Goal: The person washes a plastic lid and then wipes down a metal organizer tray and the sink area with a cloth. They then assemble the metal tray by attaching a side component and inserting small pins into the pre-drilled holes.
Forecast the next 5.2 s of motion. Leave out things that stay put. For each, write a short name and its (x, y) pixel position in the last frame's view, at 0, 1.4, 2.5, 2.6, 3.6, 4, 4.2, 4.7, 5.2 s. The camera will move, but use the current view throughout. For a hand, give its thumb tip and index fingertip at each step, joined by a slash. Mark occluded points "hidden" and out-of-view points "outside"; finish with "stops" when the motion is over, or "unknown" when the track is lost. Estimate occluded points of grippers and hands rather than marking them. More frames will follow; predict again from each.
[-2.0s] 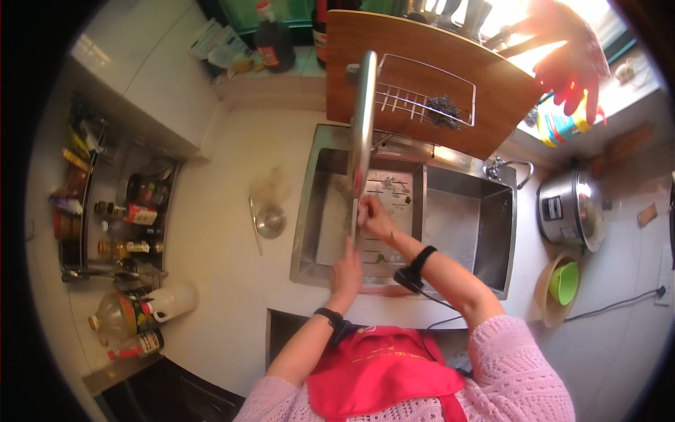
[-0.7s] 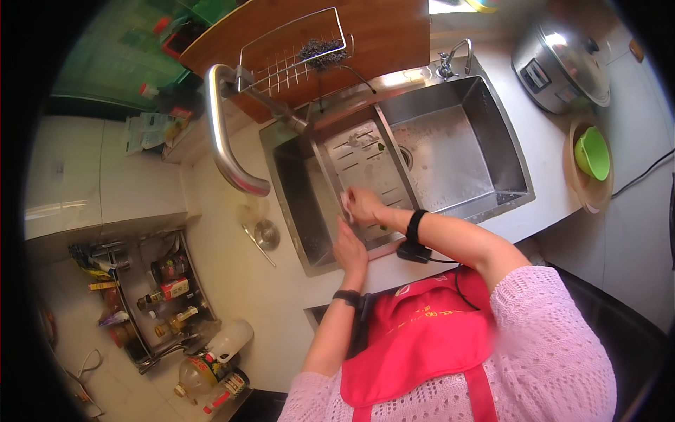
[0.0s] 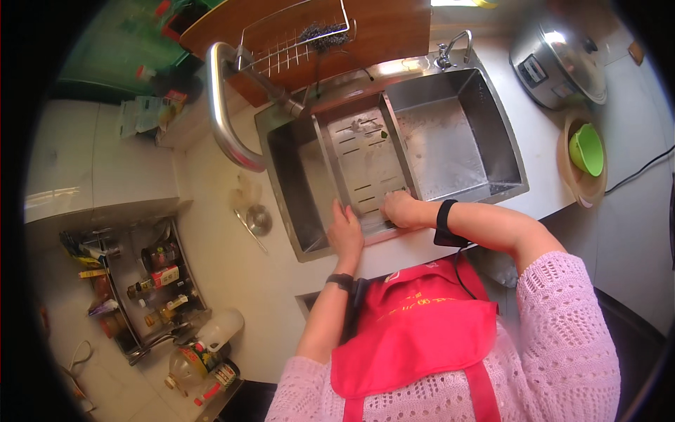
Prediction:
small pink cloth: (386, 207) (402, 176) (384, 109) (385, 109) (380, 105) (344, 142) (356, 188) (362, 139) (363, 134)
left hand: (350, 204)/(336, 197) (357, 208)/(342, 191) (360, 207)/(347, 191) (360, 206)/(347, 190) (358, 204)/(340, 183) (357, 205)/(337, 188) stops
right hand: (395, 215)/(395, 209) (407, 171)/(403, 169) (387, 104)/(379, 102) (388, 106)/(380, 103) (369, 102)/(377, 92) (336, 136)/(335, 129) (361, 190)/(353, 184) (361, 148)/(356, 127) (365, 151)/(356, 134)

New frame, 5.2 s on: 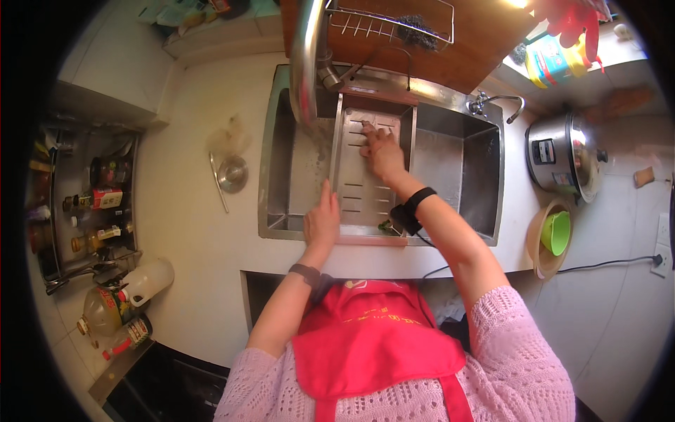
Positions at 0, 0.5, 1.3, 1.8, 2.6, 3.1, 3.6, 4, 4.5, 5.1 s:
small pink cloth: (369, 134) (345, 209) (371, 202) (382, 119) (336, 184) (352, 121) (369, 149) (378, 136) (378, 134) (389, 127)
right hand: (364, 150)/(363, 131) (344, 216)/(348, 215) (378, 205)/(366, 183) (385, 117)/(389, 112) (338, 193)/(332, 173) (351, 131)/(353, 118) (371, 149)/(379, 149) (375, 142)/(382, 136) (378, 143)/(383, 128) (374, 137)/(388, 123)

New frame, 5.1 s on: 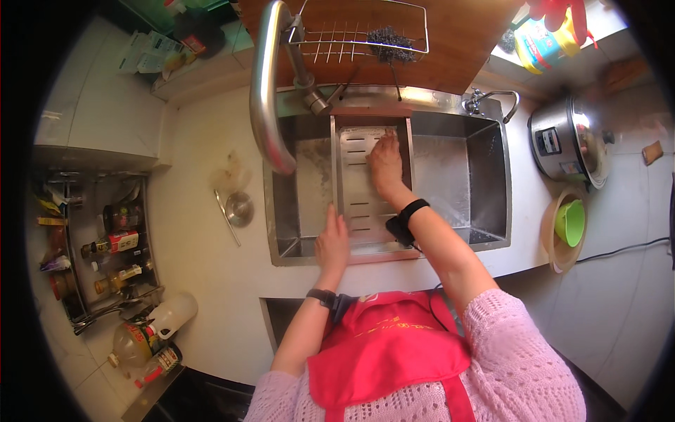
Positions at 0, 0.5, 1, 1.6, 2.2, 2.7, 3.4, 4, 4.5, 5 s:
small pink cloth: (386, 139) (366, 145) (344, 141) (382, 136) (385, 150) (332, 141) (337, 216) (385, 133) (400, 234) (383, 226)
right hand: (373, 151)/(384, 135) (370, 166)/(376, 144) (342, 158)/(343, 137) (373, 142)/(387, 124) (383, 154)/(387, 146) (337, 125)/(335, 125) (334, 219)/(339, 219) (381, 118)/(377, 108) (403, 220)/(406, 217) (397, 234)/(392, 228)

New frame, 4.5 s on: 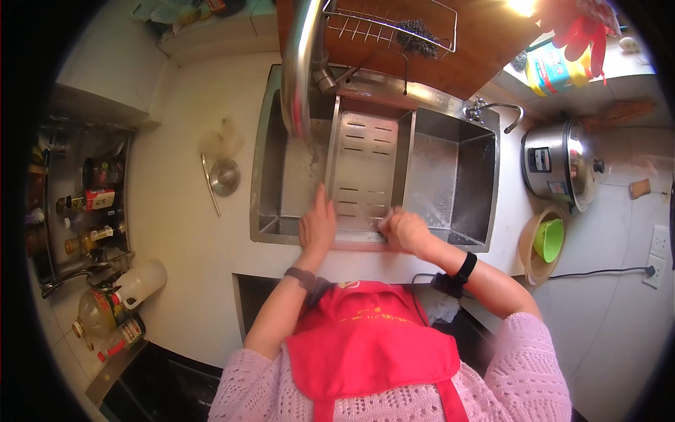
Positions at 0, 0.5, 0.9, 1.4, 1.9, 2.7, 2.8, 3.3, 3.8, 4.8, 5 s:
slotted metal tray: (367, 171) (367, 171) (367, 171) (367, 171) (367, 171) (367, 171) (367, 171) (365, 170) (371, 159) (413, 177) (415, 181)
small pink cloth: (385, 225) (368, 215) (376, 199) (343, 182) (343, 182) (358, 200) (377, 195) (440, 206) (395, 212) (393, 197) (426, 127)
green leaf scrap: hidden hidden (389, 231) (402, 210) (414, 189) (414, 168) stops
left hand: (331, 200)/(320, 181) (331, 198)/(322, 181) (332, 196)/(322, 179) (331, 195)/(320, 180) (330, 194)/(320, 182) (332, 195)/(321, 184) (330, 197)/(319, 179) (369, 240)/(371, 226) (398, 190)/(386, 179) (374, 210)/(380, 166) (372, 223)/(376, 171)
right hand: (389, 212)/(393, 210) (381, 224)/(376, 218) (371, 210)/(377, 198) (391, 217)/(386, 215) (423, 192)/(419, 186) (357, 199)/(357, 189) (376, 189)/(377, 184) (444, 183)/(444, 185) (388, 194)/(390, 201) (382, 207)/(397, 175) (413, 133)/(432, 107)

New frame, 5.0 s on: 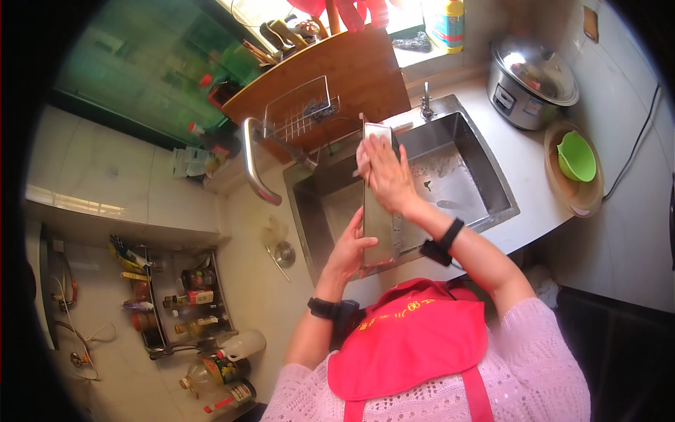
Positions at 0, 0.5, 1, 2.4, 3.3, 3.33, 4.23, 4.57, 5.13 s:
slotted metal tray: (380, 194) (373, 193) (388, 205) (372, 232) (353, 248) (353, 248) (361, 238) (361, 229) (348, 208)
small pink cloth: (365, 156) (363, 215) (376, 150) (370, 202) (377, 192) (379, 191) (334, 205) (348, 188) (349, 174)
left hand: (377, 240)/(370, 204) (368, 236)/(360, 202) (375, 229)/(374, 203) (372, 250)/(371, 235) (322, 271)/(324, 261) (320, 266)/(325, 258) (321, 188)/(341, 188) (327, 174)/(348, 180) (332, 190)/(349, 188)
right hand: (369, 164)/(369, 139) (371, 224)/(363, 205) (370, 164)/(373, 144) (365, 200)/(367, 201) (377, 182)/(379, 182) (379, 183)/(381, 182) (336, 208)/(331, 188) (354, 219)/(341, 197) (345, 206)/(337, 182)

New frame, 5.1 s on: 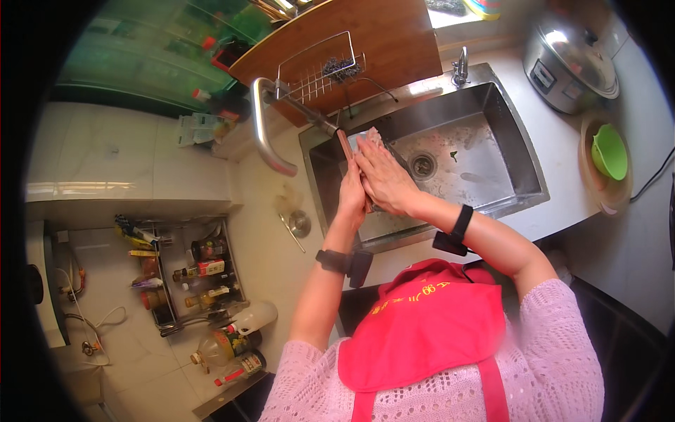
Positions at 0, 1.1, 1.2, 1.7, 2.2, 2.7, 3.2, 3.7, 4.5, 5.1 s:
slotted metal tray: (369, 177) (376, 199) (377, 200) (368, 207) (378, 206) (372, 208) (379, 204) (379, 211) (380, 203) (373, 204)
small pink cloth: (371, 141) (355, 227) (357, 224) (401, 173) (335, 208) (392, 164) (345, 191) (417, 164) (429, 170) (424, 169)
left hand: (352, 158)/(370, 156) (322, 220)/(347, 213) (325, 224)/(350, 215) (331, 233)/(339, 231) (334, 232)/(337, 229) (332, 229)/(339, 230) (327, 231)/(333, 230) (330, 225)/(338, 227) (321, 232)/(331, 232) (327, 233)/(334, 229)
right hand: (366, 175)/(357, 149) (367, 232)/(349, 220) (370, 230)/(353, 218) (402, 176)/(401, 166) (345, 218)/(332, 209) (389, 164)/(388, 157) (344, 198)/(334, 187) (418, 174)/(417, 170) (426, 168)/(424, 172) (426, 170)/(427, 169)

